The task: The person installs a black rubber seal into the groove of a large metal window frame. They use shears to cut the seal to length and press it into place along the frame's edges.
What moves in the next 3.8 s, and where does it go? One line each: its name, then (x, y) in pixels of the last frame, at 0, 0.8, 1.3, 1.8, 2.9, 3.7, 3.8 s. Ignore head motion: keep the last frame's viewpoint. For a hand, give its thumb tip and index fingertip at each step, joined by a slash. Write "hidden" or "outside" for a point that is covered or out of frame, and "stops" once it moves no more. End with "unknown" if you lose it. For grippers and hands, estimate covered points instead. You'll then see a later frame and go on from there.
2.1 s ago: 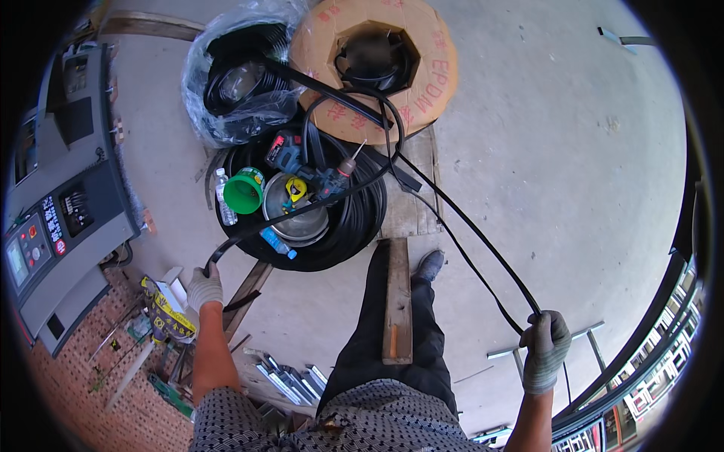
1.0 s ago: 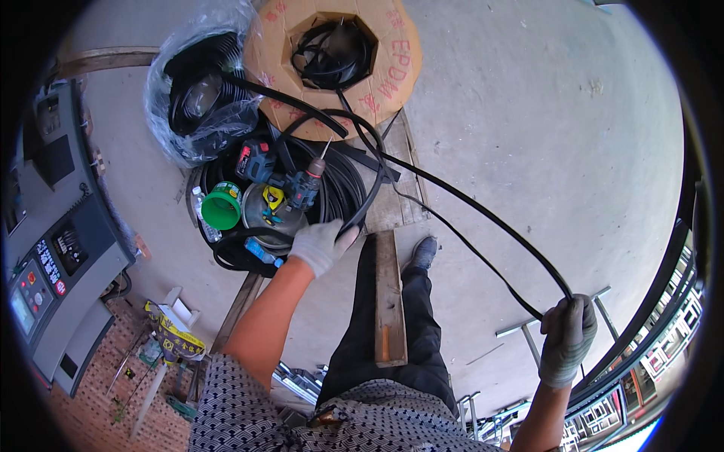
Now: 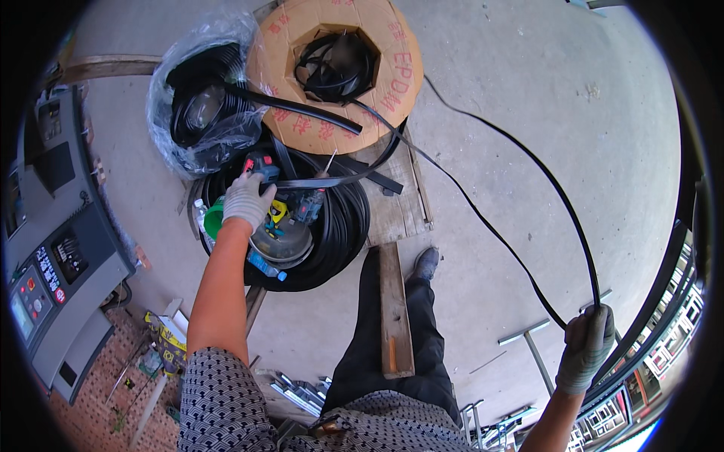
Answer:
long thin black rubber seal: (568, 209) (502, 229) (497, 234) (575, 243) (538, 380) (654, 275) (662, 273)
wide black rubber strip: (345, 180) (379, 146) stops
metal shears: hidden (338, 54) (348, 63) (302, 78) (529, 313) hidden hidden
left hand: (271, 187)/(259, 177) (345, 64)/(330, 52) (351, 68)/(339, 61) (315, 70)/(318, 78) (541, 311)/(540, 311) unknown
right hand: (608, 304)/(590, 318) (542, 318)/(531, 331) (544, 320)/(532, 334) (620, 354)/(608, 361) (546, 414)/(545, 412) (582, 382)/(578, 382) (587, 375)/(583, 374)

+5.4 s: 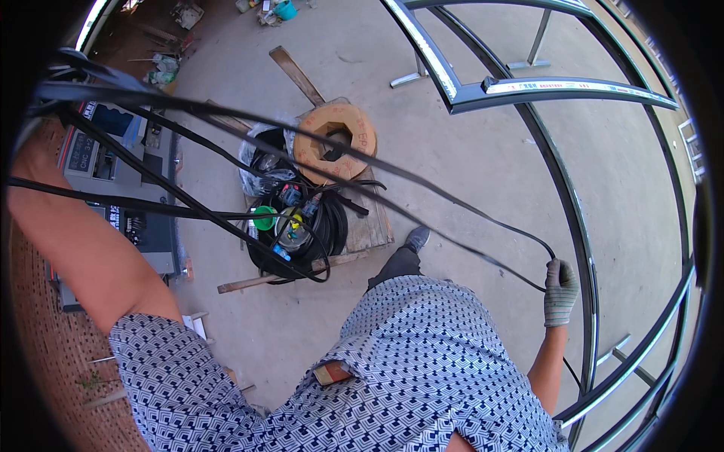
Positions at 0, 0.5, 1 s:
long thin black rubber seal: (368, 158) (527, 120) (567, 190)
right hand: (553, 260)/(549, 264) (568, 312)/(560, 316) (594, 335)/(593, 332)

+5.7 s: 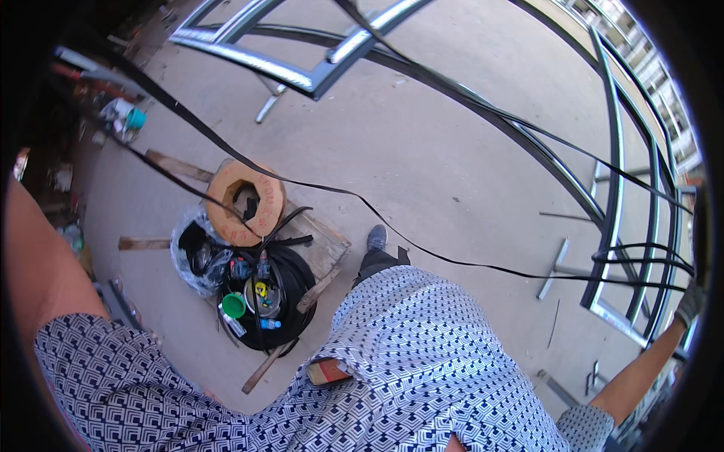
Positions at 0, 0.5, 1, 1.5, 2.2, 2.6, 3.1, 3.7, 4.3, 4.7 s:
long thin black rubber seal: hidden (499, 220) (569, 231) (628, 297) (592, 157) (575, 184) (534, 156) (507, 130) (515, 104) (516, 119)
metal shears: hidden hidden hidden (484, 7) (417, 95) (492, 154) (488, 179) (343, 136) (348, 95) (295, 83)

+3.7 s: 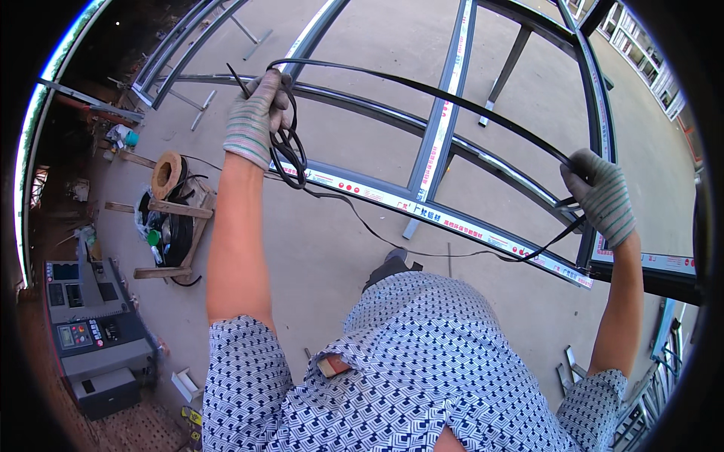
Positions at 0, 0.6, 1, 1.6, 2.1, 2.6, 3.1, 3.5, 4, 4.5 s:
long thin black rubber seal: (436, 93) (450, 74) (451, 94) (516, 177) (483, 161) (502, 201) (509, 206) (512, 213) (518, 230) (489, 239)
metal shears: (247, 94) (267, 57) (226, 52) (486, 161) (316, 81) (483, 200) (337, 73) (391, 95) (459, 184) (329, 76)
left hand: (276, 70)/(286, 81) (285, 34)/(299, 40) (244, 35)/(253, 40) (510, 160)/(502, 171) (339, 82)/(326, 88) (505, 207)/(495, 209) (358, 73)/(348, 80) (416, 98)/(411, 99) (479, 196)/(467, 200) (349, 73)/(337, 82)
right hand: (565, 168)/(568, 168) (557, 166)/(560, 164) (610, 229)/(606, 235) (527, 179)/(532, 181) (605, 265)/(599, 270) (514, 202)/(518, 202) (588, 303)/(581, 305) (573, 289)/(573, 291) (547, 262)/(546, 261) (552, 337)/(544, 338)

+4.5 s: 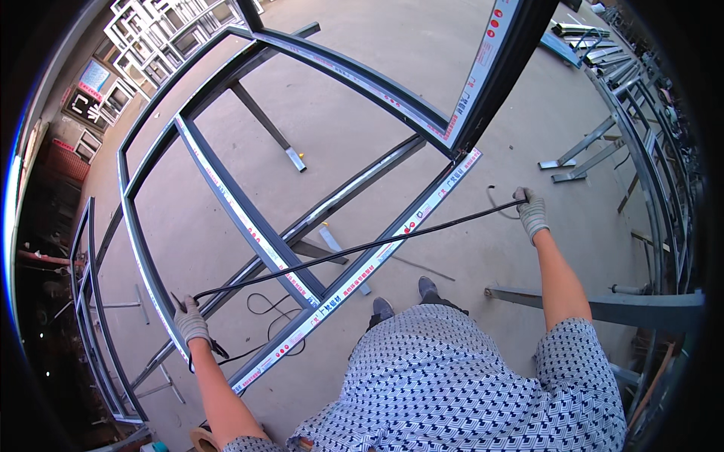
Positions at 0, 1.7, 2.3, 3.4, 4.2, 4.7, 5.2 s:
long thin black rubber seal: (362, 247) (347, 262) (341, 277) (270, 250) (263, 261) (270, 261) (349, 273)
metal shears: (184, 310) (283, 306) (319, 301) (278, 294) (303, 307) (373, 278) (359, 271)
left hand: (187, 295)/(192, 303) (292, 285)/(306, 297) (338, 286)/(337, 278) (276, 272)/(286, 268) (271, 278)/(283, 272) (284, 279)/(292, 273) (351, 303)/(358, 304)
right hand: (514, 187)/(513, 195) (399, 241)/(404, 244) (352, 273)/(359, 268) (302, 344)/(312, 334) (334, 324)/(330, 307) (373, 295)/(378, 283) (349, 287)/(359, 273)

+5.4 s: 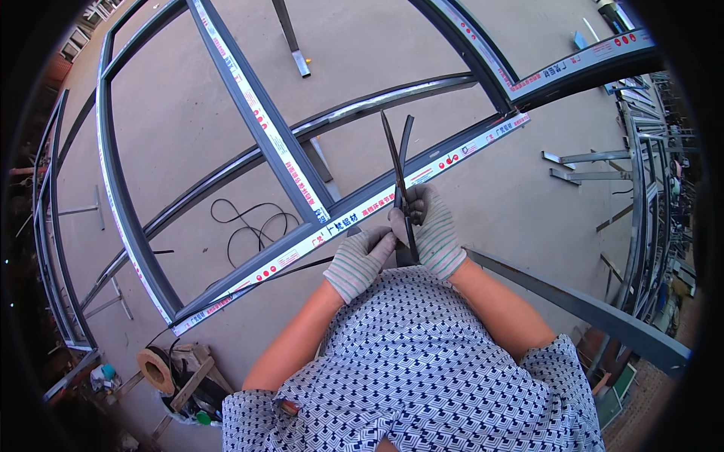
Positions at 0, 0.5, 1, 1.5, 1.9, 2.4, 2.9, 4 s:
long thin black rubber seal: (399, 192) (388, 196) (402, 169) (432, 134) (439, 106) (429, 58) (437, 54) (432, 35)
metal shears: (403, 198) (395, 209) (413, 198) (456, 158) (494, 168) (494, 143) (481, 130) (495, 144)
left hand: (392, 237)/(393, 235) (389, 216)/(388, 216) (409, 184)/(407, 185) (444, 141)/(441, 137) (438, 101)/(432, 99) (406, 22)/(406, 28) (400, 11)/(401, 16) outside/(399, 8)
right hand: (393, 213)/(405, 194) (393, 231)/(399, 210) (419, 223)/(420, 200) (458, 182)/(460, 164) (493, 184)/(499, 171) (492, 157)/(499, 146) (477, 140)/(487, 130) (494, 158)/(501, 139)

